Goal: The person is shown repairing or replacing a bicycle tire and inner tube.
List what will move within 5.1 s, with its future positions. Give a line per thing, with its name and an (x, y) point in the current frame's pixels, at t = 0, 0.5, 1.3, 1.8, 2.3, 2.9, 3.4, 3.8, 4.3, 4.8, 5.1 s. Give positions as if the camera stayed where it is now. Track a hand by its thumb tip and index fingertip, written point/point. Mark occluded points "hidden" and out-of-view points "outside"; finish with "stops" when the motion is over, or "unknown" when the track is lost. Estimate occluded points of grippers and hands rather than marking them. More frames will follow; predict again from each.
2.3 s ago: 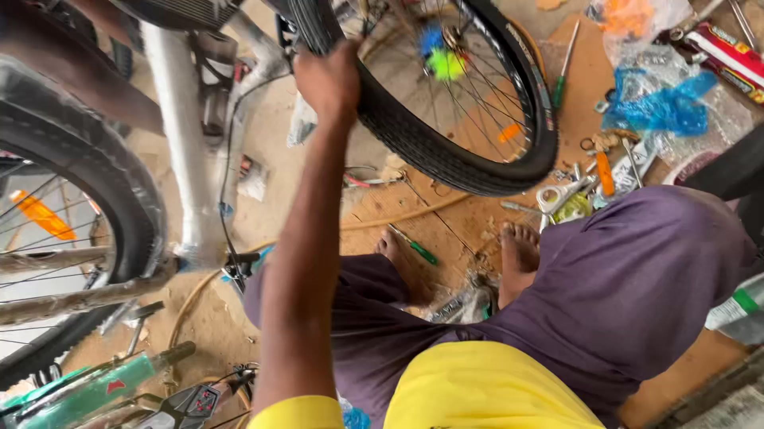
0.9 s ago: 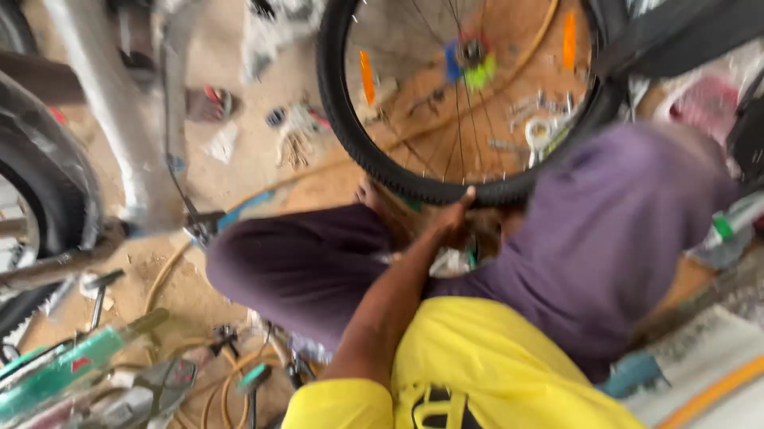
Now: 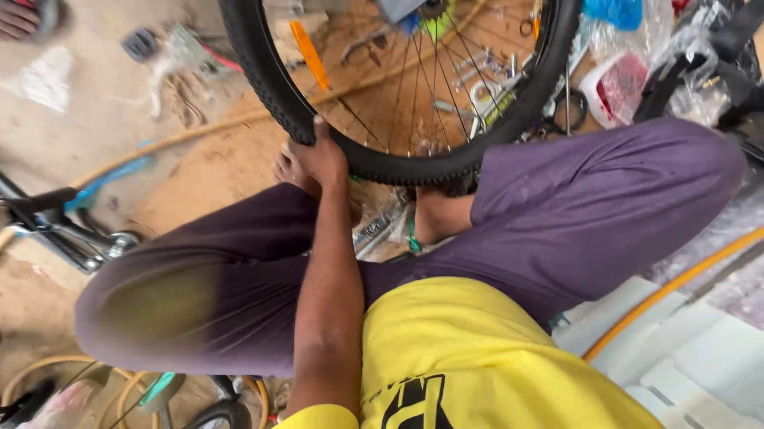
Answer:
bicycle wheel with black tire: (406, 66) (400, 77) (386, 91) (414, 104) (411, 111) (407, 105) (402, 99) (404, 98) (407, 111) (408, 111) (409, 121)
black rubber inner tube: hidden hidden (361, 115) (387, 124) (379, 145) (383, 146) (379, 137) (474, 93) (465, 106) (462, 108) (462, 116)
left hand: (319, 119)/(298, 134) (300, 116)/(276, 129) (249, 66)/(210, 57) (339, 93)/(349, 81) (354, 162)/(361, 144) (358, 148)/(358, 144) (371, 142)/(368, 142) (383, 129)/(385, 117) (367, 163)/(368, 151) (371, 173)/(372, 160) (374, 176)/(376, 163)

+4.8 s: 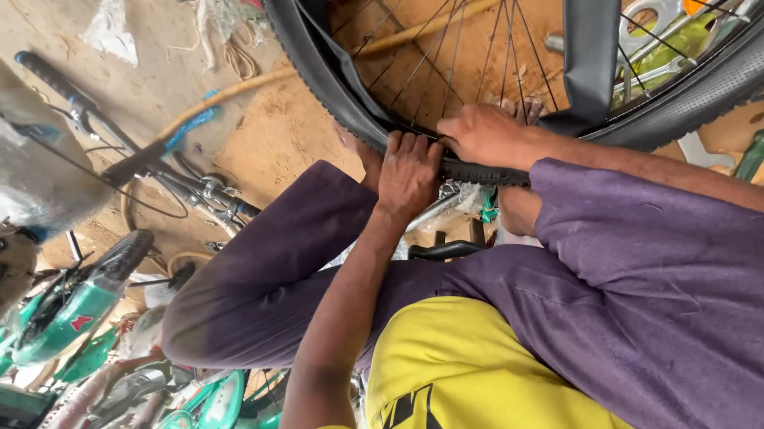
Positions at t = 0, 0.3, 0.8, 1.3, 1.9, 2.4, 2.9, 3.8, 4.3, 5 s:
bicycle wheel with black tire: (495, 66) (498, 76) (502, 73) (492, 79) (496, 77) (499, 81) (503, 82) (500, 90) (513, 71) (527, 37)
black rubber inner tube: (589, 66) (587, 72) (586, 71) (587, 73) (590, 76) (592, 78) (596, 83) (600, 89) (604, 56) (602, 22)
left hand: (431, 165)/(434, 147) (435, 165)/(440, 146) (439, 162)/(445, 152) (440, 165)/(438, 161) (444, 176)/(441, 162) (447, 177)/(448, 161) (445, 173)/(445, 164) (447, 165)/(449, 152) (453, 143)/(454, 125) (443, 117)/(447, 100)
right hand: (445, 142)/(452, 135) (457, 134)/(465, 128) (460, 132)/(466, 132) (479, 188)/(476, 164) (485, 195)/(465, 164) (488, 192)/(471, 165) (493, 195)/(478, 169) (489, 131)/(484, 129) unknown

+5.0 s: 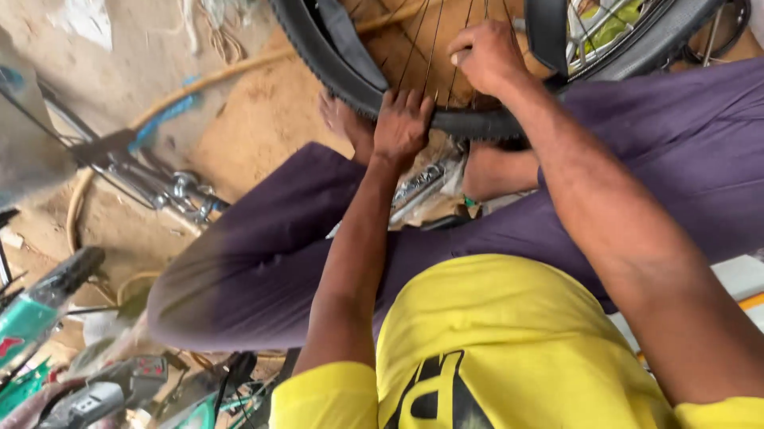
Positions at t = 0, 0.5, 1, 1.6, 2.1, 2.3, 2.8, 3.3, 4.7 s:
bicycle wheel with black tire: (489, 48) outside outside outside outside outside outside (490, 47) (497, 10)
black rubber inner tube: (546, 33) outside outside outside outside outside outside (548, 22) outside
left hand: (422, 118)/(426, 104) (425, 104)/(425, 90) (424, 92)/(424, 75) (418, 82)/(416, 60) (421, 78)/(417, 53) (420, 72)/(417, 46) (427, 98)/(422, 74) (423, 107)/(423, 92) (420, 100)/(421, 80)
right hand: (453, 57)/(450, 51) (435, 75)/(434, 65) (438, 56)/(438, 60) (443, 42)/(437, 44) (434, 43)/(441, 48) (436, 37)/(439, 33) (437, 57)/(439, 55) (455, 67)/(441, 45) (448, 57)/(436, 48)

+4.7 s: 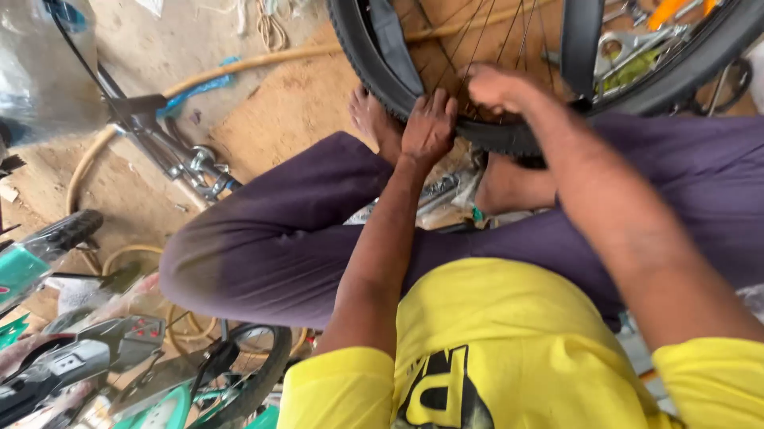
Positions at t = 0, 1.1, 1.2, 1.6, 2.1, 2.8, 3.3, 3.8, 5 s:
bicycle wheel with black tire: (531, 54) (534, 35) (528, 44) (540, 31) (529, 47) (515, 32) (519, 20) (527, 18) (523, 26)
black rubber inner tube: (580, 45) (576, 31) (570, 38) (573, 31) (572, 24) (538, 24) (541, 16) (543, 15) (542, 1)
left hand: (444, 118)/(449, 100) (442, 120)/(446, 105) (441, 121)/(446, 106) (442, 128)/(451, 93) (436, 113)/(442, 101) (403, 81)/(409, 73) (394, 87)/(420, 60) (399, 88)/(416, 69) (397, 88)/(403, 76)
right hand: (476, 86)/(465, 75) (462, 98)/(454, 88) (461, 101)/(459, 91) (463, 95)/(461, 89) (496, 58)/(485, 58) (433, 62)/(423, 58) (431, 70)/(422, 71) (429, 71)/(432, 75) (459, 45)/(449, 38)

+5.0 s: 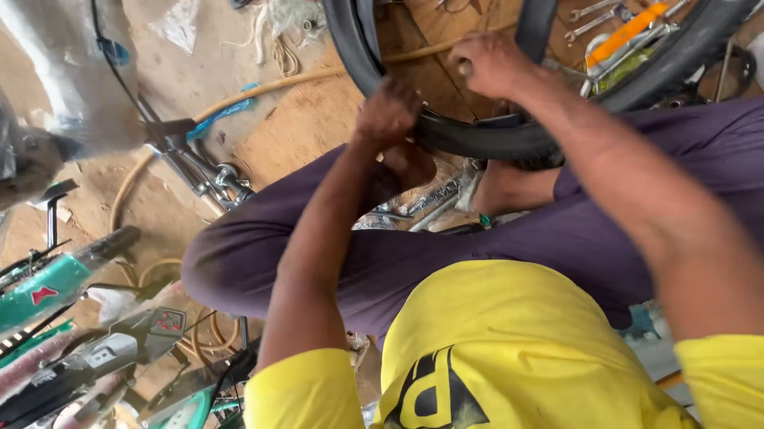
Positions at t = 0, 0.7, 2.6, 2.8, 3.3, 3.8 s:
bicycle wheel with black tire: (519, 54) (526, 75) (529, 50) (533, 55) (522, 73) (532, 59)
black rubber inner tube: (535, 30) (530, 58) hidden (553, 36) (589, 75) (605, 87)
left hand: (406, 119)/(411, 108) (402, 135)/(410, 101) (440, 140)/(454, 109) (445, 149)/(458, 105) (423, 134)/(442, 109) (436, 133)/(436, 127)
right hand: (460, 76)/(451, 70) (486, 122)/(471, 118) unknown

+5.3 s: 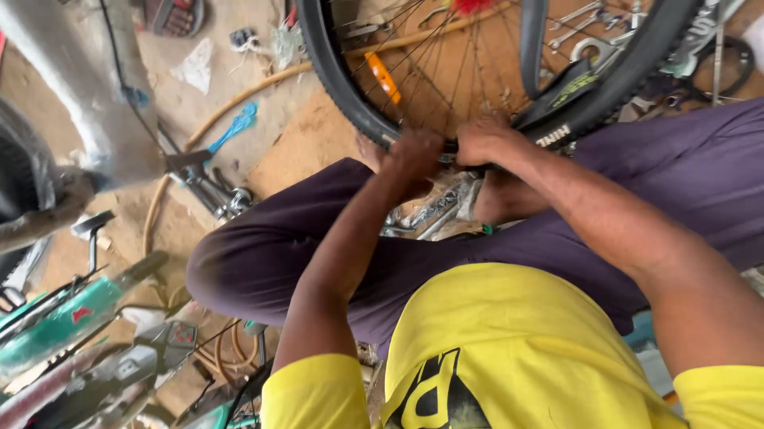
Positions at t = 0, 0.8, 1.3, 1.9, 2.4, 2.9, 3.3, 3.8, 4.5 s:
bicycle wheel with black tire: (489, 60) (478, 54) (486, 55) (483, 37) (482, 49) (481, 46) (477, 51) (491, 53) (479, 64)
black rubber inner tube: (537, 66) (477, 42) (468, 80) (516, 69) (608, 51) (602, 65) (583, 62) (572, 49) (544, 54)
left hand: (432, 153)/(432, 145) (394, 139)/(395, 129) (415, 148)/(412, 131) (386, 129)/(385, 106) (442, 145)/(446, 119) (386, 105)/(389, 92) (428, 147)/(445, 99) (407, 133)/(414, 119) (412, 134)/(421, 107)
right hand: (463, 161)/(474, 146) (424, 148)/(424, 141) (474, 60)/(453, 33) (528, 56)/(512, 35) (502, 113)/(483, 113) (460, 132)/(447, 103) (493, 100)/(474, 102) (462, 149)/(461, 142) (465, 120)/(447, 118)

